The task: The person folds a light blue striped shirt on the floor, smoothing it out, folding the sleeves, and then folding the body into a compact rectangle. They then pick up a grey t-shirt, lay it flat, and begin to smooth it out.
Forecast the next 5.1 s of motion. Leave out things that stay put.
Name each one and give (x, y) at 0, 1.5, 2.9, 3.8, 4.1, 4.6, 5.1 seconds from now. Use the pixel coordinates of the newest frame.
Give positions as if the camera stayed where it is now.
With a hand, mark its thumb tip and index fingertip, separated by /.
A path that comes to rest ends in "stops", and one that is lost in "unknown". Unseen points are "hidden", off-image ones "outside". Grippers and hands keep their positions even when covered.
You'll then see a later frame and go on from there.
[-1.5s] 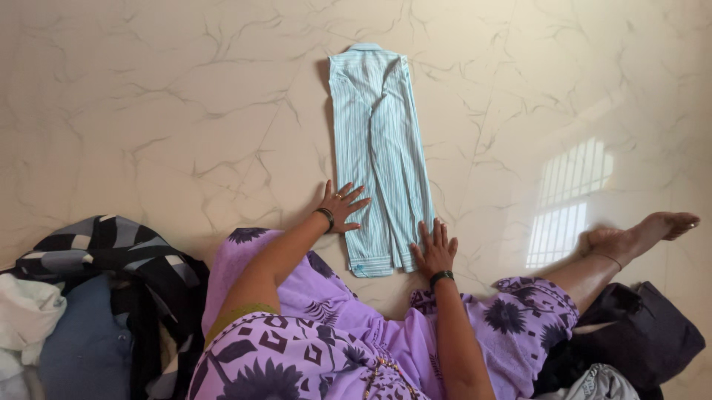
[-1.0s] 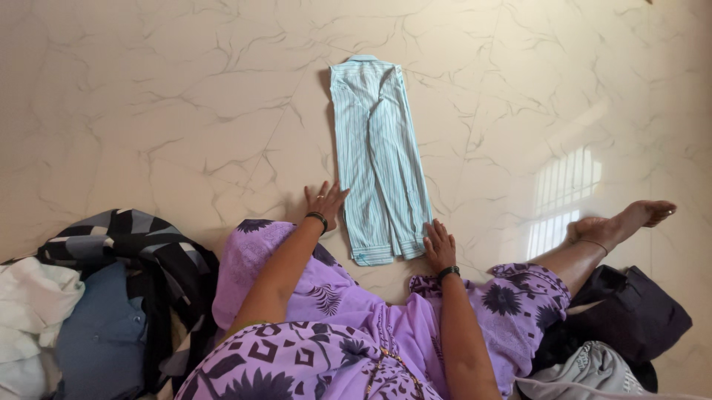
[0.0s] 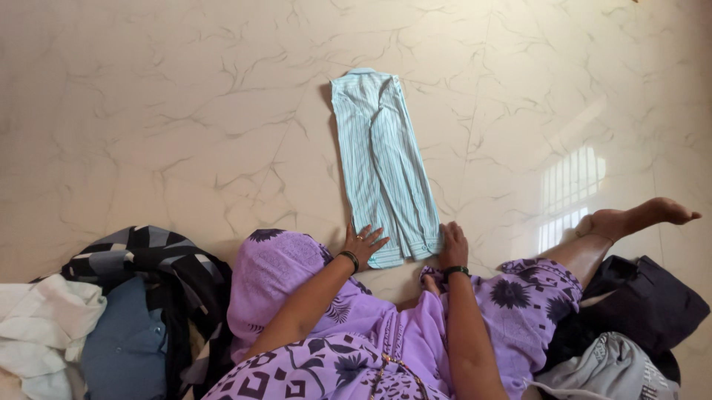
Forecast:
light blue striped shirt: (384, 169) (384, 169) (384, 169) (370, 168) (365, 169) (366, 181) (377, 191)
left hand: (371, 268)/(387, 237) (362, 253)/(367, 210) (345, 253)/(365, 218) (351, 267)/(370, 256) (336, 203)/(330, 215) (328, 223)/(327, 219) (348, 217)/(343, 213)
right hand: (447, 239)/(440, 216) (430, 255)/(442, 221) (431, 252)/(428, 213) (426, 256)/(409, 249) (412, 202)/(409, 211) (400, 248)/(404, 245) (400, 246)/(406, 255)

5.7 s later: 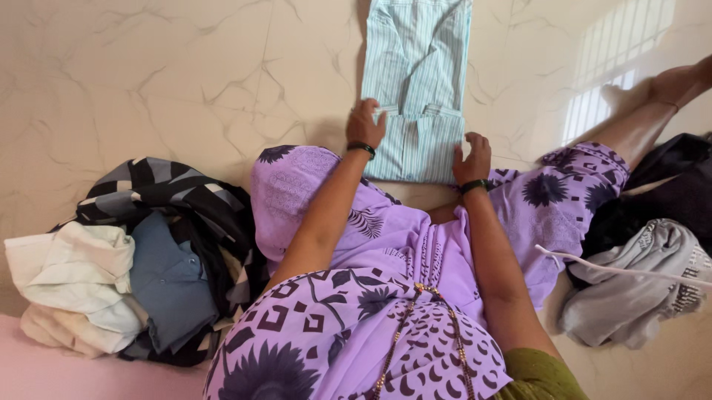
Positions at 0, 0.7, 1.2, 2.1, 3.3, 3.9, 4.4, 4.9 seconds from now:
light blue striped shirt: (415, 84) (422, 81) (418, 79) (417, 81) (419, 102) (419, 104) (422, 94) (414, 93)
left hand: (385, 115)/(376, 106) (417, 127)/(407, 119) (408, 145)/(418, 124) (371, 132)/(372, 125) (375, 137)/(369, 129) (383, 132)/(359, 107) (371, 109)/(370, 76) (379, 122)/(343, 86)
right hand: (459, 148)/(466, 137) (429, 161)/(424, 139) (460, 138)/(463, 114) (459, 123)/(453, 126) (464, 128)/(461, 123) (459, 127)/(458, 123) (470, 104)/(474, 83) (468, 101)/(482, 86)

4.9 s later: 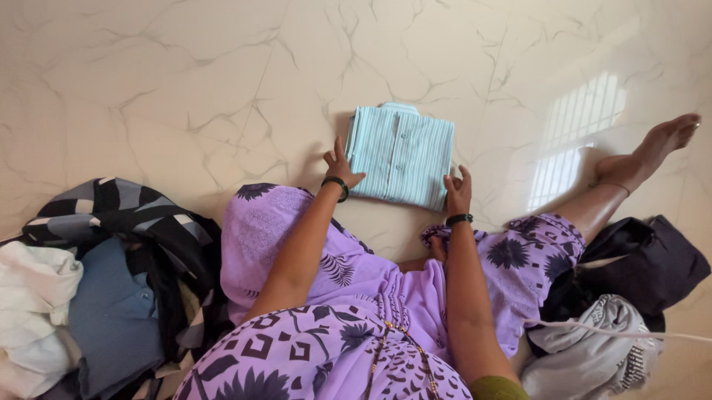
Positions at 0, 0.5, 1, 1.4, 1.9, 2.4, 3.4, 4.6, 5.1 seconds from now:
light blue striped shirt: (399, 157) (402, 166) (397, 171) stops
left hand: (363, 176)/(335, 137) (349, 176)/(348, 144) (394, 160)/(394, 135) (400, 182)/(406, 149) (386, 169)/(373, 140) (385, 165)/(364, 137) (382, 183)/(359, 154) (392, 179)/(362, 146) (392, 179)/(366, 151)
right hand: (446, 172)/(459, 160) (430, 192)/(459, 173) (440, 176)/(456, 163) (400, 173)/(408, 152) (412, 173)/(432, 155) (417, 190)/(441, 176) (349, 157)/(353, 133) (403, 144)/(416, 124) (415, 190)/(440, 192)

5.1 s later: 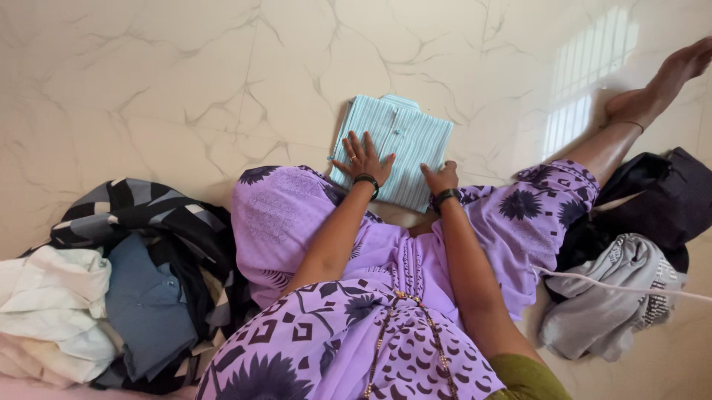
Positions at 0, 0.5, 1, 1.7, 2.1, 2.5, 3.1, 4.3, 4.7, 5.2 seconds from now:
light blue striped shirt: (394, 152) (423, 147) (411, 142) (401, 144) (401, 144) (401, 144) (401, 144) (401, 144) (392, 150) (389, 161)
left hand: (394, 157)/(363, 133) (415, 157)/(407, 141) (356, 149)/(377, 140) (414, 157)/(420, 130) (411, 167)/(394, 124) (384, 121)/(377, 100) (374, 132)/(353, 107) (379, 143)/(365, 120) (359, 147)/(334, 139) (364, 140)/(365, 142)
right hand: (421, 165)/(448, 162) (429, 148)/(425, 138) (371, 166)/(388, 135) (420, 165)/(431, 141) (418, 140)/(440, 120) (415, 133)/(439, 115) (425, 139)/(446, 119) (418, 148)/(440, 131) (418, 155)/(457, 137) (426, 153)/(426, 139)

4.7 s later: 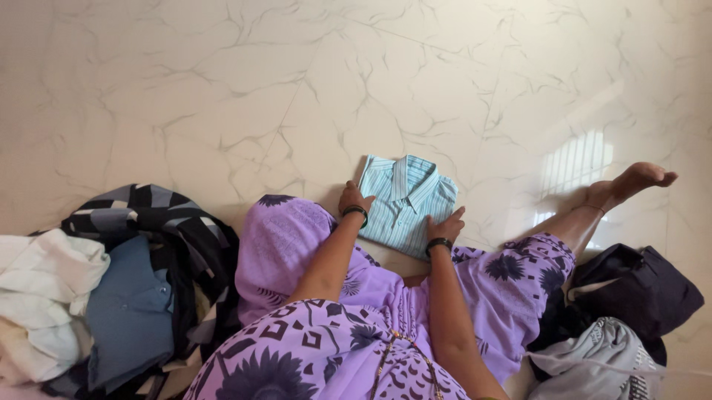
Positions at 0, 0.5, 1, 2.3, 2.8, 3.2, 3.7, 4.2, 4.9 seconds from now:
light blue striped shirt: (405, 206) (402, 213) (338, 225) (79, 274) (89, 311) stops
grey printed t-shirt: (599, 360) (599, 360) (599, 360) (599, 360) (599, 360) (599, 360) (599, 360) (586, 375) (449, 219)
left hand: (374, 198)/(354, 187) (381, 192)/(382, 194) (314, 206)/(330, 175) (207, 301)/(213, 292) (229, 341)/(233, 343) (253, 335)/(249, 343) (276, 284)/(273, 289) (282, 269)/(282, 276) (345, 196)/(358, 195)
right hand: (426, 216)/(464, 207) (435, 213)/(437, 202) (406, 190)/(400, 174) (393, 199)/(390, 197) (394, 206)/(392, 202) (404, 206)/(402, 202) (557, 257)/(571, 258) (569, 335)/(576, 339) (441, 236)/(439, 234)

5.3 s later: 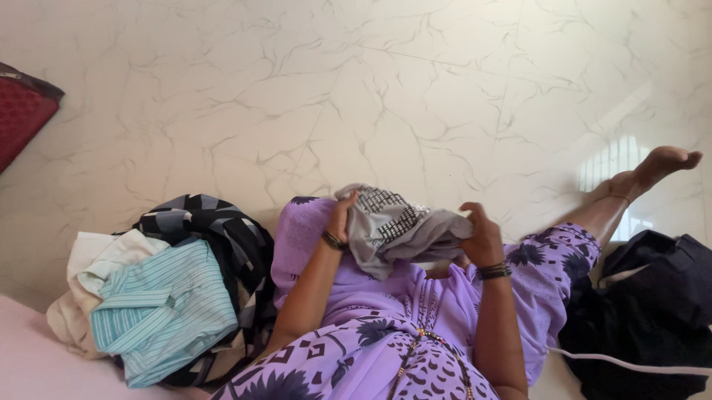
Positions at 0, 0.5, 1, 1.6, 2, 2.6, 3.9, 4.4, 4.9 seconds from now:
grey printed t-shirt: (400, 230) (411, 172) (399, 173) (420, 196) (359, 179) (433, 84) (473, 196) (462, 201) (451, 205)
left hand: (357, 192)/(368, 193) (315, 145)/(310, 123) (298, 124)/(292, 111) (298, 147)/(291, 120) (274, 128)/(255, 101) (520, 125)/(532, 102) (404, 215)/(414, 220) (392, 202)/(393, 207) (380, 203)/(372, 197)
right hand: (453, 228)/(463, 212) (512, 197)/(514, 194) (519, 178)/(520, 176) (543, 190)/(543, 184) (512, 202)/(508, 186) (392, 204)/(389, 202) (409, 227)/(418, 217) (413, 232)/(412, 226) (458, 252)/(466, 232)

